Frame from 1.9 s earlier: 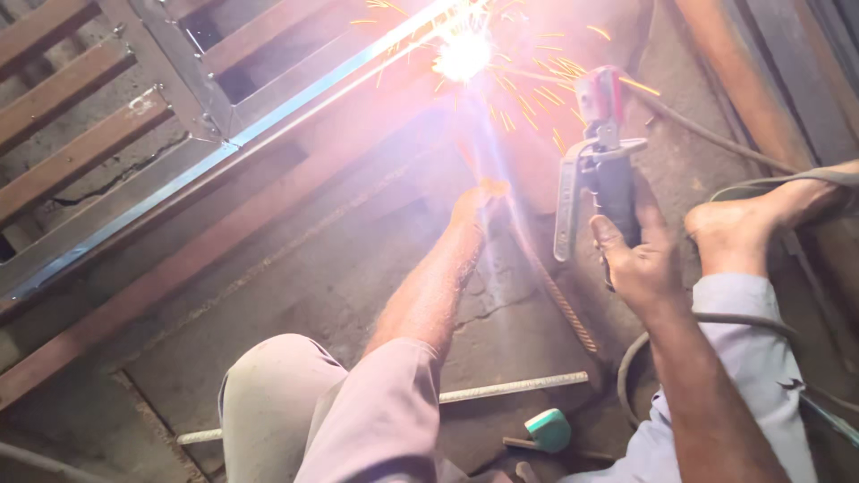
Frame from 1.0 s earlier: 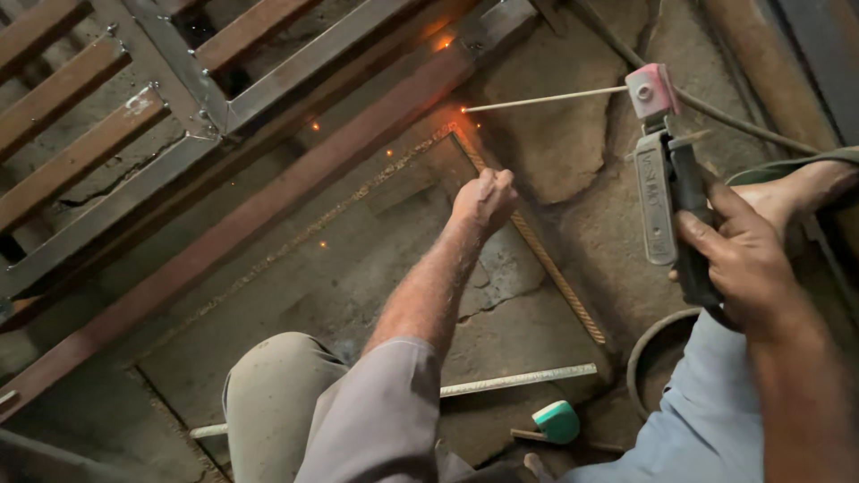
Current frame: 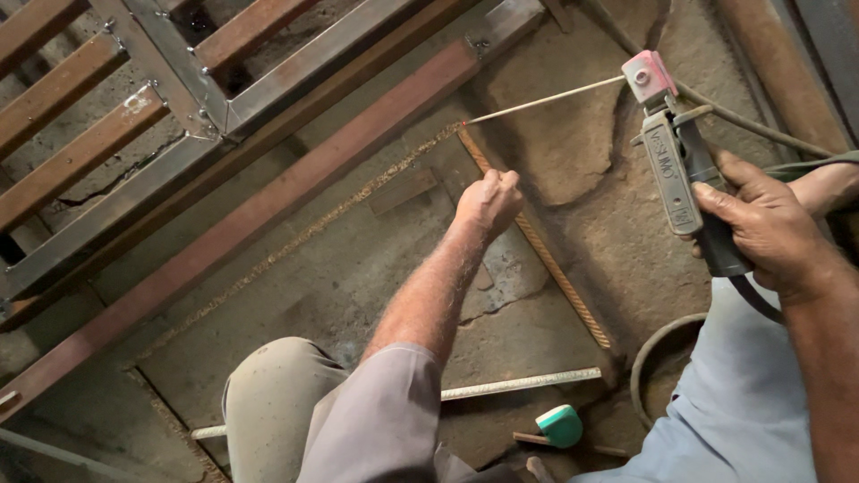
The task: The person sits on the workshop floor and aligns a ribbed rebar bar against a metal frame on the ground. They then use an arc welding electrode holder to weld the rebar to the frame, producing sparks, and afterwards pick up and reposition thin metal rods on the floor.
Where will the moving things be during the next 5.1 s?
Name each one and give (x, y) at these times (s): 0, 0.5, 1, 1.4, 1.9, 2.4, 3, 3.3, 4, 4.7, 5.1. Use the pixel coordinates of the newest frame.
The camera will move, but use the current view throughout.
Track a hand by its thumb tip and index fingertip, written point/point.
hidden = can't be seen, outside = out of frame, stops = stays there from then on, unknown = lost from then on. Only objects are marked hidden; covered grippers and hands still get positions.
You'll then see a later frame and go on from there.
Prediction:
welding electrode holder with pink head: (679, 164) (677, 166) (679, 166) (687, 144) (684, 147) (687, 185) (669, 190) (670, 188) (669, 191) (693, 155) (667, 197)
right hand: (698, 185)/(682, 159) (697, 188)/(683, 162) (700, 188)/(682, 169) (692, 187)/(691, 169) (689, 184)/(680, 162) (704, 208)/(691, 189) (688, 211)/(676, 173) (690, 210)/(674, 186) (688, 213)/(673, 187) (699, 195)/(699, 157) (687, 227)/(682, 186)

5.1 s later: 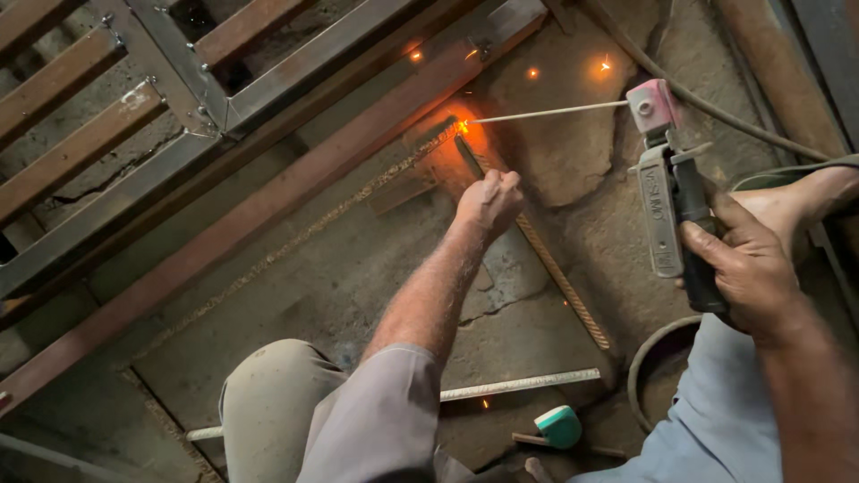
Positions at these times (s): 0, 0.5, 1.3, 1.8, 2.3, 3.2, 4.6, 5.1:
welding electrode holder with pink head: (670, 199) (663, 198) (672, 193) (663, 198) (660, 198) (658, 199) (658, 196) (652, 194)
right hand: (690, 229)/(685, 188) (682, 229)/(675, 192) (689, 223)/(678, 182) (679, 225)/(673, 189) (676, 224)/(670, 187) (676, 229)/(671, 189) (675, 225)/(671, 183) (671, 225)/(667, 183)

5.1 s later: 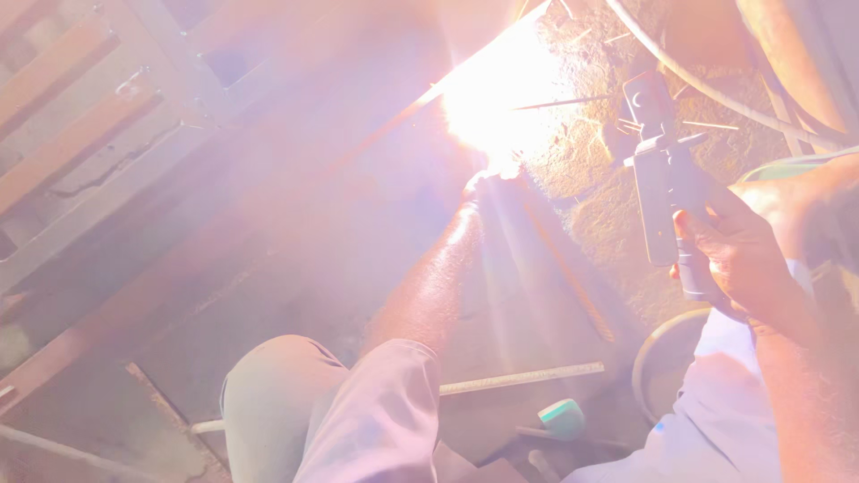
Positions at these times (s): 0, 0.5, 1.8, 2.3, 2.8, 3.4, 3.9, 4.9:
welding electrode holder with pink head: (664, 188) (667, 190) (776, 216) (817, 411) outside hidden hidden hidden
metal try square: (429, 173) (429, 173) (429, 173) (429, 173) (429, 173) (429, 173) (429, 173) (483, 216)
rusty ribbed rebar piece: (540, 233) (541, 233) (540, 229) (533, 213) (545, 224) stops
left hand: (511, 198)/(508, 200) (513, 192)/(510, 191) (509, 197)/(502, 195) (516, 202)/(515, 198) (512, 208)/(523, 191) (416, 199)/(414, 183) (408, 207)/(405, 196) (476, 236)/(464, 237)
right hand: (684, 220)/(680, 176) (683, 223)/(681, 175) (779, 199)/(811, 149) unknown

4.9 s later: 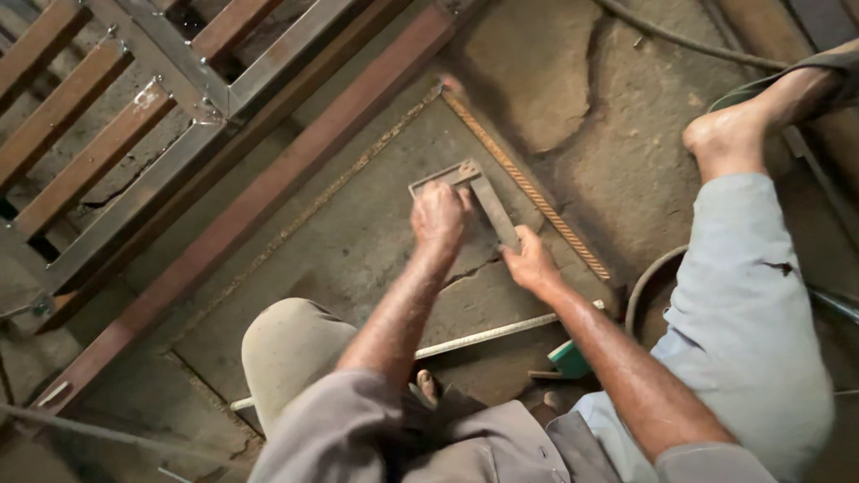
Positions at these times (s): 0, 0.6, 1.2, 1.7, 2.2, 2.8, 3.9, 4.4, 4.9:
welding electrode holder with pink head: hidden hidden hidden hidden hidden hidden outside outside (802, 482)
metal try square: (472, 185) (459, 147) (457, 139) (463, 138) (462, 137) (462, 137) (655, 153) stops
left hand: (464, 194)/(453, 197) (458, 147)/(451, 145) (451, 134)/(445, 134) (453, 132)/(447, 132) (452, 133)/(447, 134) (453, 132)/(444, 133) (548, 306)/(546, 304) (523, 318)/(524, 312) (515, 328)/(515, 318)
right hand: (495, 244)/(502, 233) (560, 251)/(575, 212) (564, 258)/(578, 218) (566, 261)/(572, 227) (569, 261)/(571, 229) (575, 257)/(579, 243) (657, 217)/(659, 222) (726, 312)/(741, 285) outside

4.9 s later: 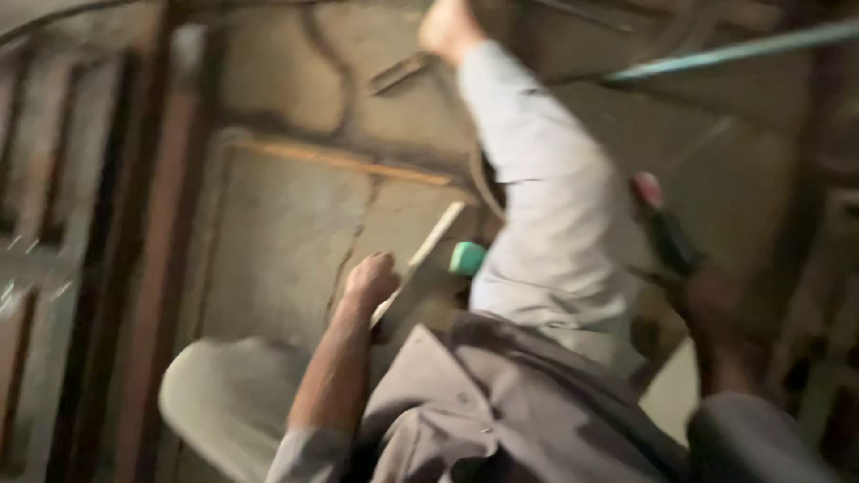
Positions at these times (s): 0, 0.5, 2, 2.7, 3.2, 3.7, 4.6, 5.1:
welding electrode holder with pink head: (667, 231) (694, 212) (694, 212) (694, 212) hidden hidden hidden hidden
left hand: (392, 276)/(391, 269) (354, 265)/(342, 250) (368, 460)/(374, 466) (445, 351)/(442, 340) (521, 372)/(517, 375) (436, 417)/(424, 422) outside outside
right hand: (653, 261)/(678, 245) (406, 49)/(440, 13) unknown

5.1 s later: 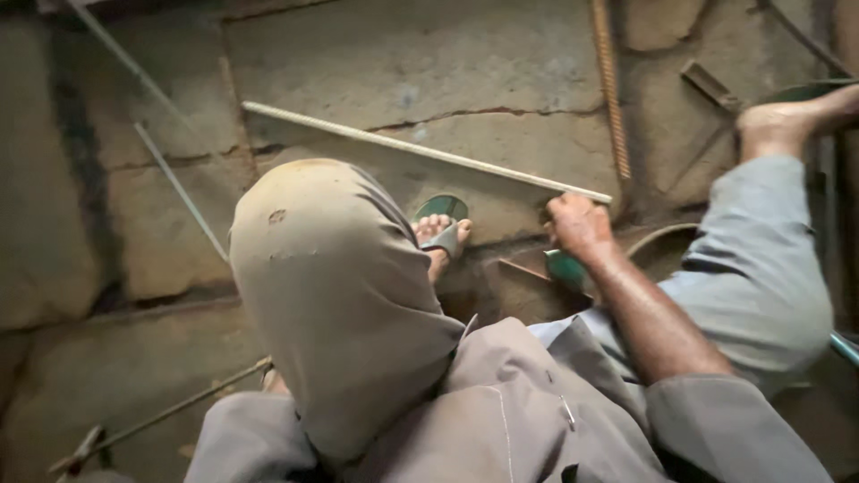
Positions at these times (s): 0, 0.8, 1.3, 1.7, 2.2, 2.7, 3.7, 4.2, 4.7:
whitish ribbed rebar rod: (427, 153) (353, 153) (390, 163) (413, 180) (445, 225) (427, 219) (350, 241) (256, 275) (450, 224)
left hand: (317, 271)/(323, 255) (376, 246)/(380, 221) (380, 223)/(365, 199) (386, 184)/(381, 164) (373, 230)/(369, 225) (350, 241)/(345, 240) (456, 250)/(443, 242) (321, 292)/(310, 289) (277, 267)/(251, 266)
right hand: (551, 230)/(557, 216) (549, 229)/(548, 224) (580, 219)/(574, 213) (651, 255)/(631, 237) (633, 210)/(623, 205) (585, 187)/(578, 180) (416, 162)/(412, 158) (359, 251)/(372, 232) (548, 216)/(568, 202)

